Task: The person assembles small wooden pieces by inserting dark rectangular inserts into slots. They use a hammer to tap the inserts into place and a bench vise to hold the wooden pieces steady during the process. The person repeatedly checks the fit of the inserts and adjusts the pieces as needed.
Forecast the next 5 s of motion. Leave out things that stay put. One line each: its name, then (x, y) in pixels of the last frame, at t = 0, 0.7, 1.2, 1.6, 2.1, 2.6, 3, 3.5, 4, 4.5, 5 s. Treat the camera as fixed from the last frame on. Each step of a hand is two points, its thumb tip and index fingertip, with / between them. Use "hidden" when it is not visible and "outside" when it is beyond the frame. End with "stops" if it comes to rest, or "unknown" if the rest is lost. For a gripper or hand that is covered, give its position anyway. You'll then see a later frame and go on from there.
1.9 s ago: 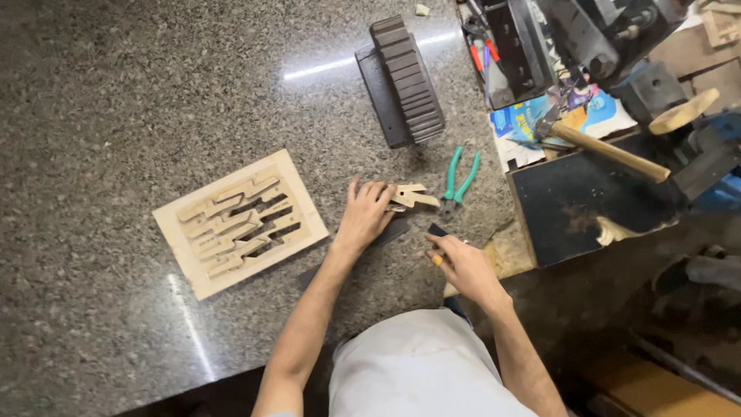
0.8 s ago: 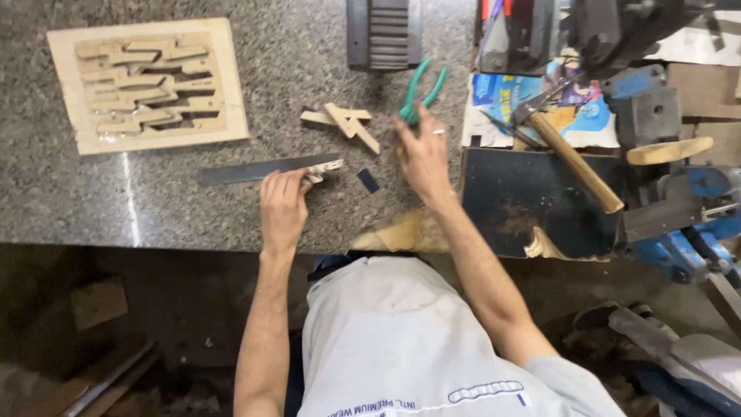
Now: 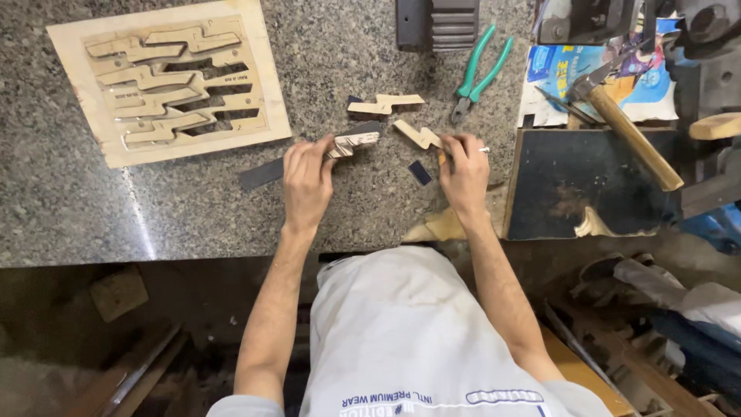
zigzag wooden piece: (351, 142) (375, 166) (397, 164) (413, 153) (426, 142) stops
zigzag wooden piece: (420, 137) (408, 85) stops
worn wooden mallet block: (718, 126) (718, 126) (718, 126) (718, 126) (718, 126) (718, 126) outside (687, 145) (555, 150) (459, 108) (380, 32)
wooden-handled hammer: (625, 131) (625, 131) (625, 131) (625, 131) (625, 131) (625, 131) (625, 131) (625, 131) (641, 125) (610, 132) (610, 132)
blue vise's steel lever: outside outside outside outside outside outside outside (695, 305) (702, 297) stops
left hand: (332, 159)/(328, 137) (351, 169)/(360, 162) (364, 170)/(363, 154) (381, 100)/(389, 75) (358, 125)/(362, 101) (591, 189)/(598, 178) outside (711, 180)/(701, 160) (571, 184)/(554, 174) (470, 134)/(451, 122) (380, 54)/(365, 57)
right hand: (442, 155)/(444, 138) (408, 174)/(421, 136) (423, 176)/(431, 163) (440, 174)/(447, 161) (497, 177)/(503, 162) outside outside (704, 371)/(701, 351) (709, 190)/outside (613, 133)/(628, 116) (569, 134)/(583, 129)

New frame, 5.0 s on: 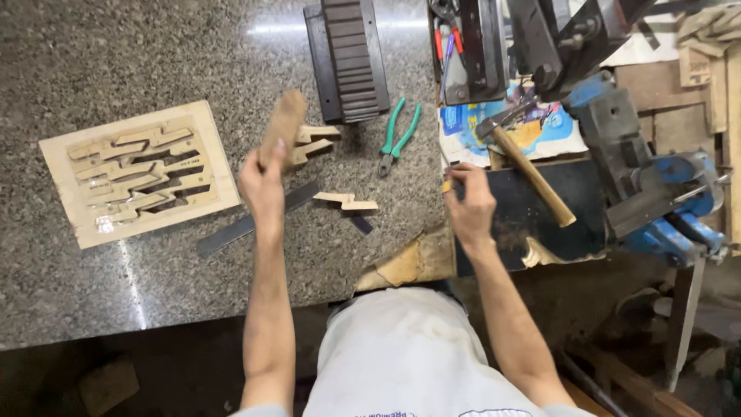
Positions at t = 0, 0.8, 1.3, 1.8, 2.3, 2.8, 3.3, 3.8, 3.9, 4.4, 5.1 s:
zigzag wooden piece: (346, 202) (359, 186) (487, 207) (518, 225) (532, 226) (512, 203) (506, 214) (499, 219) (491, 219) (514, 219) (512, 195)
worn wooden mallet block: (281, 132) (304, 80) stops
short dark steel strip: hidden hidden hidden (588, 85) (565, 64) (563, 234) (506, 223) (513, 219) (530, 209) (554, 65) hidden
long dark steel strip: (581, 38) (581, 38) (581, 38) (581, 38) (581, 38) hidden hidden hidden hidden (657, 20) (695, 60)
flat grey steel bar: (245, 225) (245, 225) (289, 192) (294, 214) stops
left hand: (279, 147)/(276, 150) (326, 225)/(313, 209) (293, 203)/(284, 189) (463, 243)/(476, 216) (513, 226)/(516, 216) (504, 219)/(498, 199) (501, 219)/(495, 212) (493, 218)/(490, 214) (485, 219)/(483, 215) (499, 224)/(507, 214) (510, 204)/(498, 183)
right hand: (449, 179)/(457, 174) (391, 204)/(385, 190) (508, 223)/(511, 213) (595, 137)/(603, 129) (568, 78)/(575, 75) (564, 222)/(556, 211) (509, 224)/(508, 215) (519, 224)/(518, 213) (538, 215)/(536, 201) (585, 64)/(594, 42) (663, 31)/(655, 21)

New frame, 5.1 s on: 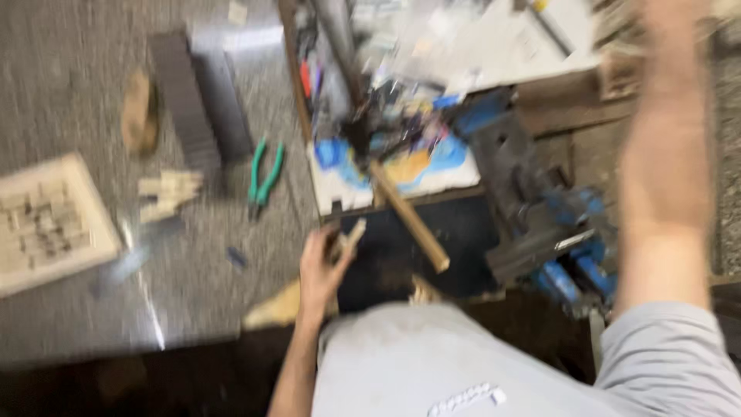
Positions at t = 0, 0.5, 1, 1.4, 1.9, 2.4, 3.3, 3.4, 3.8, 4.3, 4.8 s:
zigzag wooden piece: (352, 239) (303, 246) (244, 262) (252, 237) (211, 285) (215, 300) (220, 287) (221, 283) (219, 276) (212, 296) (231, 264)
long dark steel strip: (545, 100) (544, 168) (329, 370) (325, 370) (316, 376) (343, 379) (311, 383) (306, 384) (296, 385) (261, 334) (338, 338)
left hand: (352, 247)/(336, 225) (313, 260)/(306, 242) (249, 253)/(236, 248) (260, 244)/(249, 230) (225, 276)/(210, 242) (234, 298)/(216, 265) (231, 273)/(195, 236) (231, 272)/(192, 231) (221, 265)/(182, 232) (213, 284)/(167, 285) (240, 252)/(218, 226)
right hand: (554, 37)/(546, 23) (604, 235)/(582, 194) (374, 345)/(363, 312) (350, 333)/(353, 306) (363, 359)/(355, 321) (381, 359)/(372, 322) (350, 349)/(345, 313) (346, 347)/(343, 310) (340, 342)/(337, 307) (332, 321)/(316, 309) (370, 300)/(365, 278)

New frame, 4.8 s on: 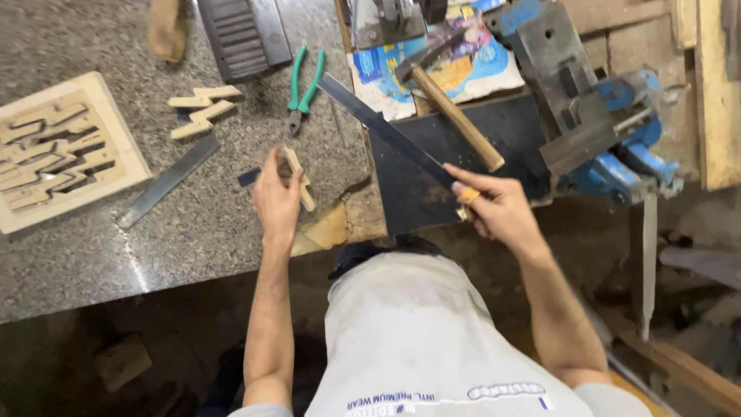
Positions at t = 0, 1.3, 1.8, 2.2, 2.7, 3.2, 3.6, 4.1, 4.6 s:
zigzag wooden piece: (299, 177) (234, 105) (234, 105) (234, 105) (257, 173) (401, 161) (416, 158) (408, 159) (403, 163)
long dark steel strip: (457, 188) outside outside outside stops
cut length of dark steel strip: hidden hidden hidden hidden (189, 165) (326, 177) (408, 191) (390, 190) (385, 192)
left hand: (302, 170)/(278, 144) outside outside outside (189, 151)/(150, 108) (333, 178)/(334, 162) (401, 197)/(406, 188) (398, 196)/(406, 184) (403, 195)/(411, 184)
right hand: (457, 185)/(447, 167) outside (447, 34)/(453, 17) (396, 85)/(386, 57) (283, 168)/(250, 154) (420, 184)/(421, 165) (430, 195)/(434, 174) (433, 190)/(434, 172) (431, 192)/(426, 183)

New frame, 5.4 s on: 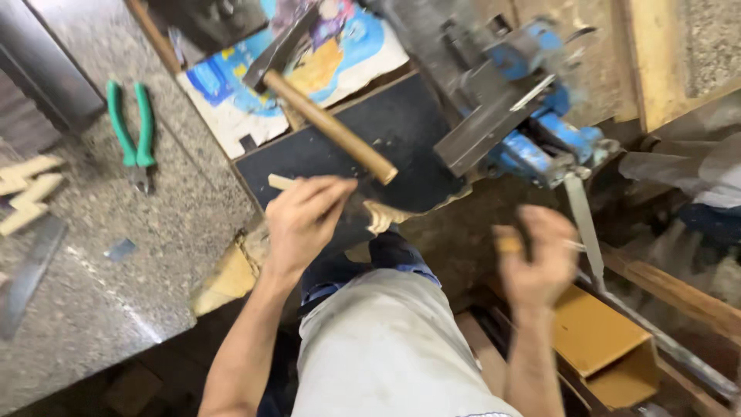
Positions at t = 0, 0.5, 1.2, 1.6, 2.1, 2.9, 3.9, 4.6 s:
wooden-handled hammer: (322, 119) (322, 119) (322, 119) (322, 119) (322, 119) (322, 119) (322, 119) (319, 90)
cut length of dark steel strip: (345, 188) (468, 17) (467, 4) (471, 42) (111, 292) (25, 217) (86, 127) (71, 127)
ridged dark metal block: (37, 87) (37, 87) (37, 87) (37, 87) (37, 87) (3, 136) (61, 137) (61, 137)
flat grey steel bar: (31, 276) (31, 276) (31, 276) (31, 276) (31, 276) (31, 276) (58, 224) (101, 190)
left hand: (343, 196)/(347, 183) (466, 23)/(475, 3) (457, 20)/(466, 1) (474, 59)/(482, 32) (153, 311)/(141, 305) (53, 258)/(23, 248) (62, 241)/(60, 233) (95, 205)/(98, 194)
right hand: (504, 228)/(525, 214) (627, 288)/(638, 286) (637, 277)/(653, 280) (605, 276)/(621, 267) (167, 190)/(161, 159) (86, 193)/(59, 140) (78, 125)/(72, 108) (317, 101)/(324, 77)

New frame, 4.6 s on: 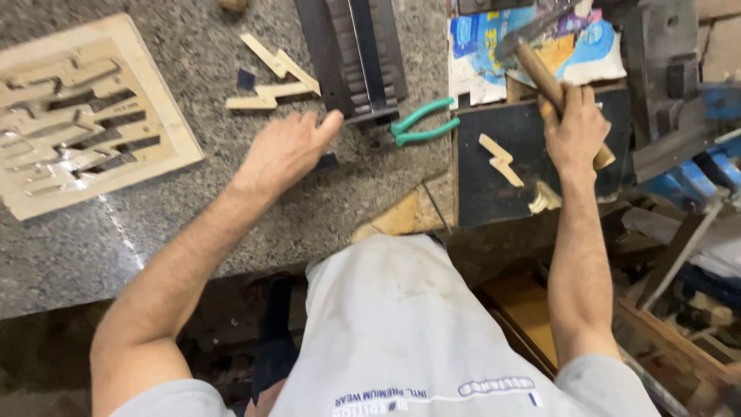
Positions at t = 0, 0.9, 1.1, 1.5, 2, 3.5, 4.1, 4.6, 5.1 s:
wooden-handled hammer: (556, 96) (302, 239) (299, 242) (413, 234) (425, 219) (556, 132) (534, 107) (594, 119) (587, 144)
cut length of dark steel strip: (367, 52) (367, 52) (367, 52) (367, 52) (367, 52) (367, 52) (421, 200) (478, 196) (513, 173)
flat grey steel bar: (345, 122) (352, 102) (343, 106) (340, 106) (340, 108) (247, 149) (239, 166) stops
left hand: (313, 131)/(321, 122) (317, 118)/(327, 106) (313, 118)/(328, 103) (312, 113)/(323, 103) (312, 120)/(324, 105) (239, 164)/(230, 156) (377, 201)/(395, 187) (484, 202)/(500, 190) (511, 181)/(525, 166)
right hand: (540, 103)/(562, 86) (314, 258)/(314, 223) (318, 255)/(322, 236) (433, 226)/(409, 222) (421, 229)/(432, 185) (554, 134)/(565, 107) (440, 200)/(439, 194) (571, 174)/(584, 163) (520, 188)/(530, 174)

